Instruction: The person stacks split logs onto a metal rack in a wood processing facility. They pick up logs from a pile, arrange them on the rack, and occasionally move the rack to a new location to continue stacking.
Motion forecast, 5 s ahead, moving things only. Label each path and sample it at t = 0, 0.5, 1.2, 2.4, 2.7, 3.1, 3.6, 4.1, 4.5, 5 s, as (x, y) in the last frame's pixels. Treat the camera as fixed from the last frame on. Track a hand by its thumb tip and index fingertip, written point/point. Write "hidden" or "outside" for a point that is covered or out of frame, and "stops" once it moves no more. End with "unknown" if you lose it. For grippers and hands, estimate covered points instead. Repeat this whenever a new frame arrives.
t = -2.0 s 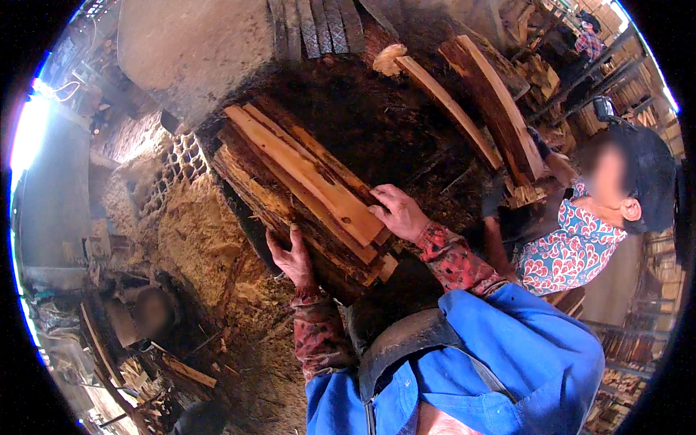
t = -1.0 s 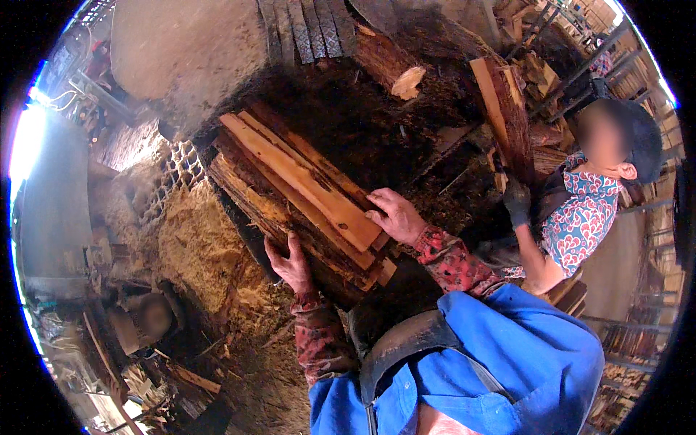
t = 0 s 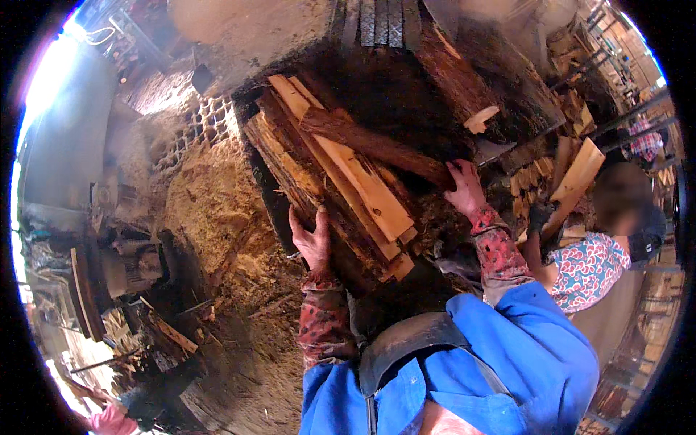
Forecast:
long slab with pale cut face: (375, 145) (378, 138) (325, 161) (346, 159) stops
right hand: (447, 188)/(449, 163) (428, 185)/(436, 186) (360, 204)/(365, 170) (368, 228)/(375, 194) (369, 227)/(376, 193) unknown

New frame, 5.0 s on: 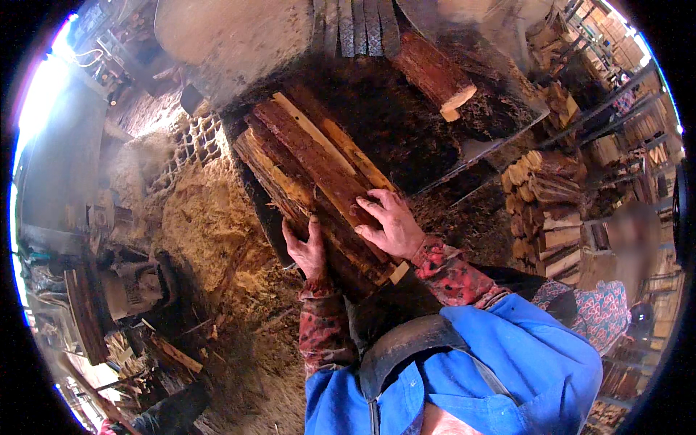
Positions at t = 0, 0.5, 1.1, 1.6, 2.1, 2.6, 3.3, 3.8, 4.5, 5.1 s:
thin reddish bark slab: hidden hidden hidden (362, 131) (358, 136) (349, 140) (353, 155) (353, 155) hidden hidden
tapered dark bark slab: hidden hidden hidden hidden hidden hidden (385, 130) (381, 117) (338, 140) (332, 148)
right hand: (361, 230)/(362, 200) (360, 231)/(363, 200) (359, 232)/(365, 200) (361, 230)/(365, 200) (391, 183)/(393, 169) (406, 180)/(401, 167) (404, 158)/(409, 138) (404, 134)/(404, 124) (355, 142)/(350, 148) (348, 169)/(357, 174)

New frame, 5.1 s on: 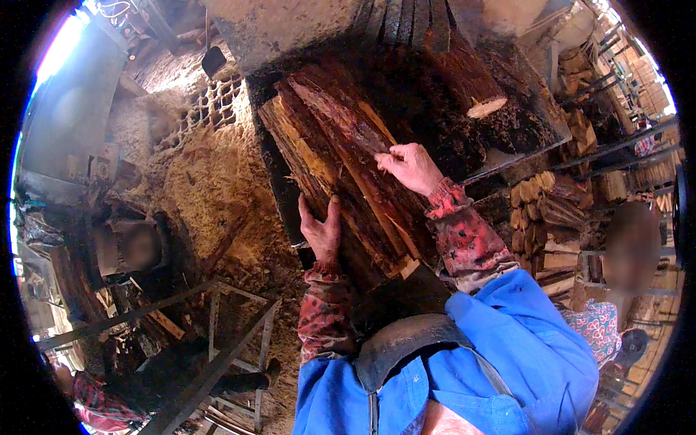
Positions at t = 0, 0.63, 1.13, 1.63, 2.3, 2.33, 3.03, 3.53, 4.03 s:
tapered dark bark slab: (357, 133) (357, 138) (364, 150) (364, 150) (364, 150) (364, 150) hidden hidden hidden
bark slab with orange patch: (465, 72) (465, 72) (478, 81) (495, 99) (465, 153) (457, 155) (357, 123) (360, 117) (407, 114)
right hand: (376, 157)/(383, 164) (388, 150)/(396, 149) (483, 116)/(496, 108) (498, 124)/(515, 107) (480, 224)/(492, 205) (477, 228)/(489, 208) (427, 185)/(438, 165) (377, 192)/(384, 148) (454, 186)/(448, 158)

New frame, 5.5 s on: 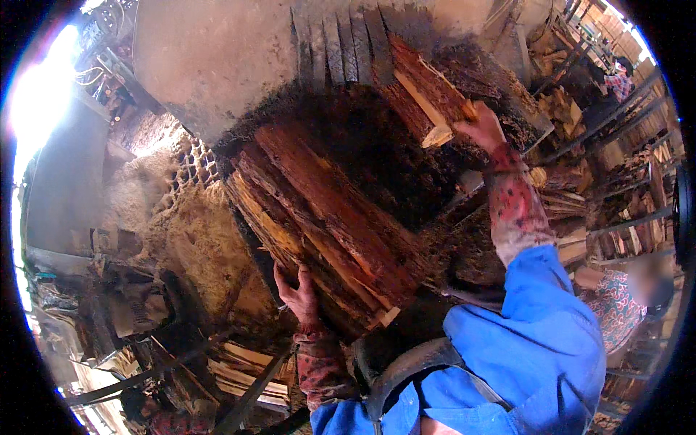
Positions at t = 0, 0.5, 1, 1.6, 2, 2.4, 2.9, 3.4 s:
bundle of bark-covered wood slabs: (318, 231) (318, 231) (318, 231) (318, 231) (318, 231) (318, 231) (340, 271) (349, 267)
wide rough red bark slab: (435, 85) (457, 184) (340, 234) (332, 199) (332, 199) (332, 199) (346, 262) (354, 259)
narrow brown wood strip: hidden hidden (367, 136) (356, 93) (334, 147) (334, 151) hidden hidden
left hand: (301, 267)/(281, 259) (300, 267)/(280, 258) (307, 264)/(281, 255) (311, 250)/(282, 245) (307, 250)/(280, 246) (305, 250)/(284, 248) (316, 310)/(311, 305) (320, 315)/(333, 305)
right hand: (458, 123)/(464, 107) (501, 263)/(509, 237) (403, 295)/(402, 268) (380, 156)/(395, 119) (390, 194)/(391, 165) (371, 187)/(378, 175) (397, 248)/(396, 235) (393, 227)/(382, 239)

